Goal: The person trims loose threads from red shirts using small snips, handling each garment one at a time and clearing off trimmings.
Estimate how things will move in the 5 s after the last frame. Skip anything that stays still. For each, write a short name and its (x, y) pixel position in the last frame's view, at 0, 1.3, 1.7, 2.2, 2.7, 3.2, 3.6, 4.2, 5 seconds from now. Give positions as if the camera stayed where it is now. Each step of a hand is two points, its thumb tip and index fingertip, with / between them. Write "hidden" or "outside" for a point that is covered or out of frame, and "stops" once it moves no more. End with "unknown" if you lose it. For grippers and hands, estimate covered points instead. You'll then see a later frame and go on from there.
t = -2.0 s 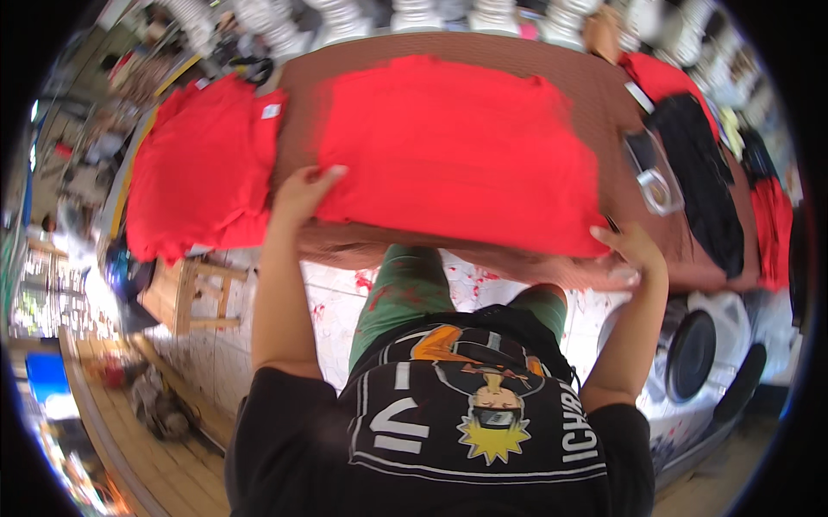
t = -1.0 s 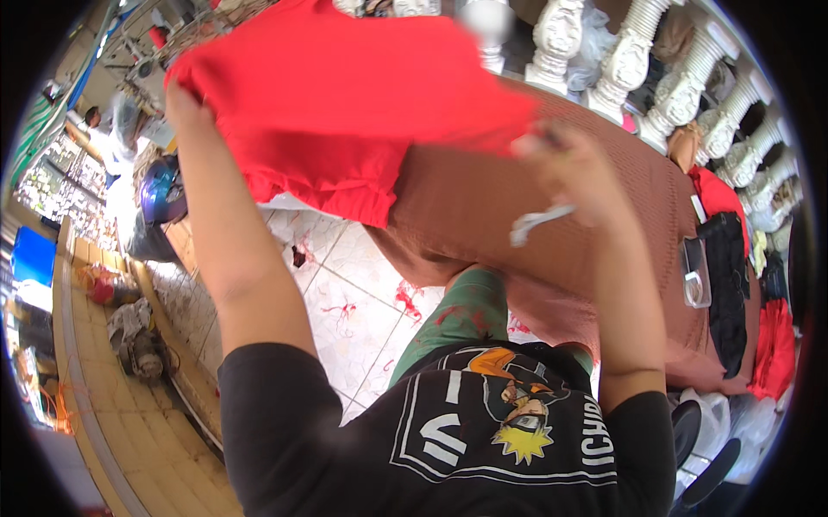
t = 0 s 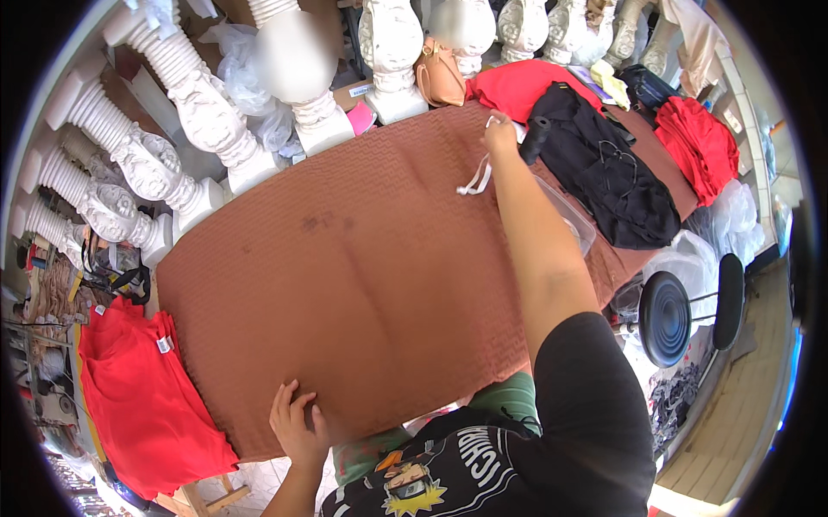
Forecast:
red sleeveless shirt: (520, 85) (405, 45) (293, 185) (330, 210) (330, 210) (330, 210) (326, 209) (330, 256) (330, 256)
small thread snips with white strap: (494, 121) outside (233, 91) hidden hidden hidden (409, 172) hidden hidden
black cylinder: (534, 138) (534, 138) (534, 138) (534, 138) (534, 138) (534, 138) (534, 138) (461, 162) (505, 118)
crumpled red garment: hidden (536, 118) (536, 118) (536, 118) (512, 103) (529, 96) stops
right hand: (485, 119)/(485, 115) outside (208, 133)/(195, 137) (467, 139)/(465, 140) (528, 144)/(527, 136) (488, 117)/(485, 113) (380, 183)/(393, 185) (473, 164)/(479, 154) (513, 122)/(525, 133)

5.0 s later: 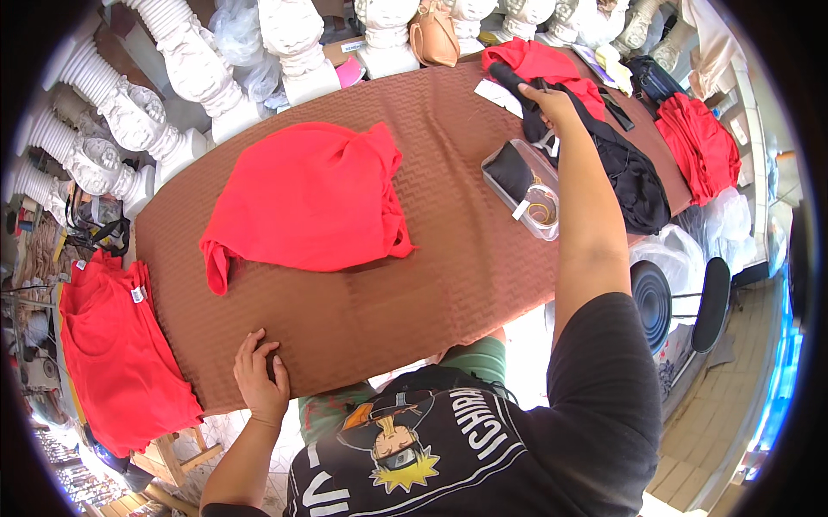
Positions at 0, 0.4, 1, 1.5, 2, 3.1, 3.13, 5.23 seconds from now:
red sleeveless shirt: (310, 200) (310, 200) (310, 200) (310, 200) (310, 200) (274, 255) (273, 255) (253, 118)
small thread snips with white strap: hidden (556, 110) hidden hidden hidden (293, 395) (296, 395) hidden
black cylinder: (510, 80) (548, 75) (518, 106) (513, 111) (518, 116) stops
left hand: (274, 360)/(273, 346) (273, 359)/(272, 346) (274, 359)/(273, 345) (273, 360)/(272, 348) (274, 357)/(272, 345) (288, 349)/(280, 338) (288, 348)/(280, 338) (50, 120)/(64, 120)
right hand: (519, 88)/(530, 101) (555, 70)/(543, 82) (513, 130)/(519, 114) (510, 134)/(513, 120) (560, 149)/(558, 135) (291, 403)/(272, 381) (301, 418)/(282, 397) unknown

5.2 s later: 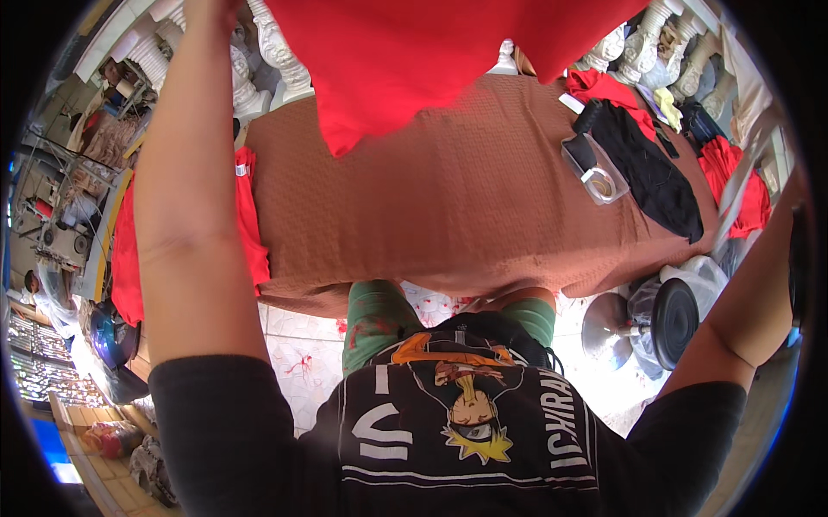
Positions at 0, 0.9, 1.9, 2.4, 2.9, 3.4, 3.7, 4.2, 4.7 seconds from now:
red sleeveless shirt: (414, 52) (381, 150) (392, 69) (403, 190) (395, 207) (400, 210) stops
small thread snips with white strap: hidden hidden hidden (571, 201) (529, 220) (528, 223) (530, 229) (498, 246) (495, 252)
left hand: outside (326, 203)/(281, 194) (123, 27)/(144, 8) (252, 229)/(255, 224) (467, 247)/(469, 235) (478, 246)/(475, 241) (464, 249)/(465, 245) (478, 246)/(475, 236) (475, 237)/(467, 235)
right hand: (742, 126)/(715, 94) (516, 147)/(528, 143) unknown

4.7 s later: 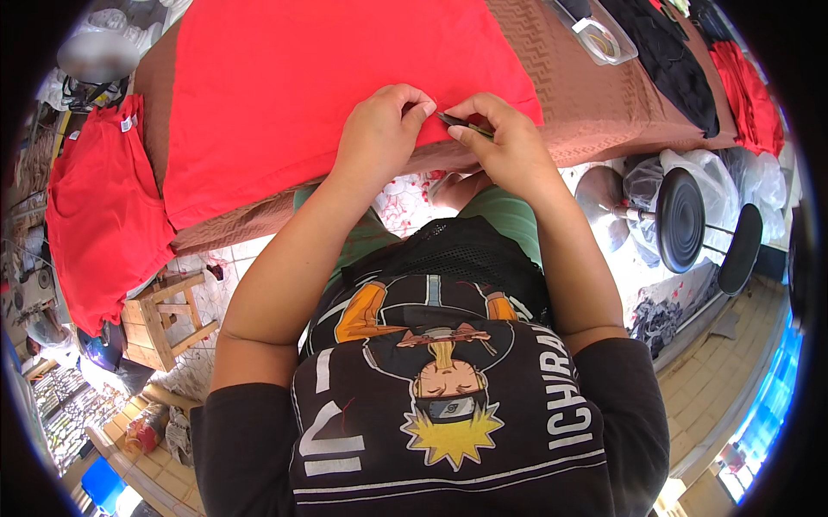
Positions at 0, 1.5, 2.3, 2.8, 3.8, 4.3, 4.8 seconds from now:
red sleeveless shirt: (323, 84) (306, 71) (284, 85) (270, 86) (277, 94) (257, 93) (253, 99)
small thread snips with white strap: (463, 124) hidden (466, 135) (376, 92) (389, 92) (304, 84) (290, 83)
left hand: (430, 105)/(420, 103) (240, 68)/(239, 61) (349, 161)/(341, 158) (336, 102)/(337, 89) (233, 99)/(237, 92) (218, 97)/(224, 90) (253, 141)/(263, 132)
right hand: (456, 131)/(456, 118) (654, 19)/outside (462, 141)/(450, 125) (367, 102)/(363, 87) (382, 105)/(381, 91) (309, 93)/(298, 76) (294, 87)/(289, 76)

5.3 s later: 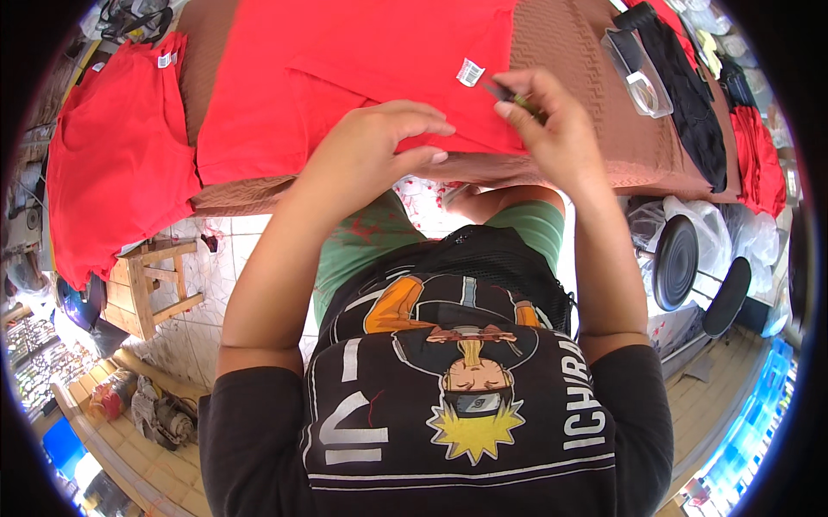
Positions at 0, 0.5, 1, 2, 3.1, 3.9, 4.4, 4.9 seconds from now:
red sleeveless shirt: (356, 71) (370, 66) (363, 63) (359, 71) (382, 52) (368, 67) (367, 63) (354, 71)
small thread snips with white strap: (512, 97) (490, 125) (474, 123) (465, 123) (544, 131) (538, 122) (541, 124) (496, 113)
left hand: (439, 154)/(440, 127) (433, 114)/(432, 106) (432, 101)/(432, 102) (427, 130)/(425, 124) (359, 71)/(374, 60) (480, 124)/(476, 101) (458, 88)/(450, 89) (457, 84)/(455, 89)
right hand: (503, 104)/(503, 83) (478, 128)/(476, 118) (471, 131)/(469, 115) (467, 132)/(463, 117) (520, 129)/(522, 120) (515, 119)/(518, 118) (523, 118)/(530, 111) (494, 117)/(492, 102)

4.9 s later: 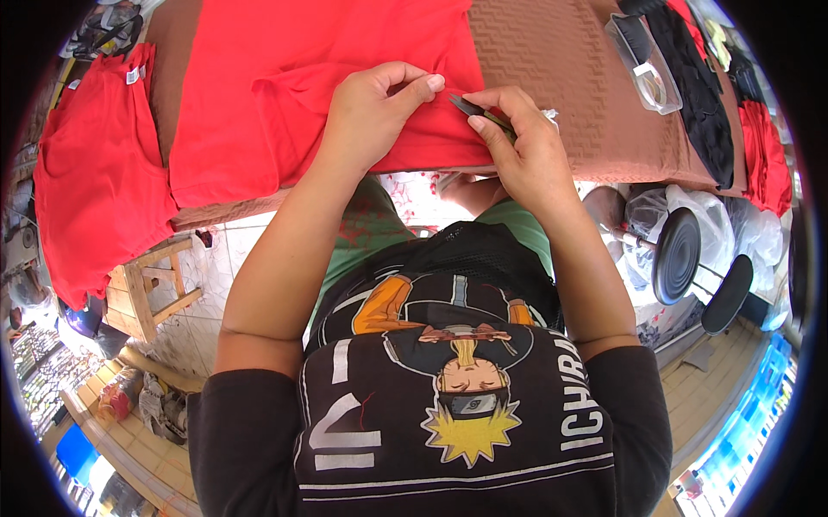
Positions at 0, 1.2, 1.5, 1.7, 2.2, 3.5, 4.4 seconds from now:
red sleeveless shirt: (317, 78) (312, 79) (313, 80) (313, 80) (307, 62) (334, 60) (387, 66)
small thread snips with white strap: (480, 114) (461, 120) (481, 124) (477, 117) (476, 106) (483, 67) (460, 41)
left hand: (434, 81)/(434, 86) (438, 85)/(434, 90) (429, 66)/(433, 75) (424, 60)/(429, 70) (403, 136)/(402, 142) (314, 125)/(310, 86) (362, 73)/(358, 54)
right hand: (477, 119)/(475, 101) (461, 127)/(464, 114) (478, 130)/(476, 114) (478, 125)/(476, 109) (478, 107)/(479, 93) (488, 76)/(478, 42) (447, 48)/(464, 23)

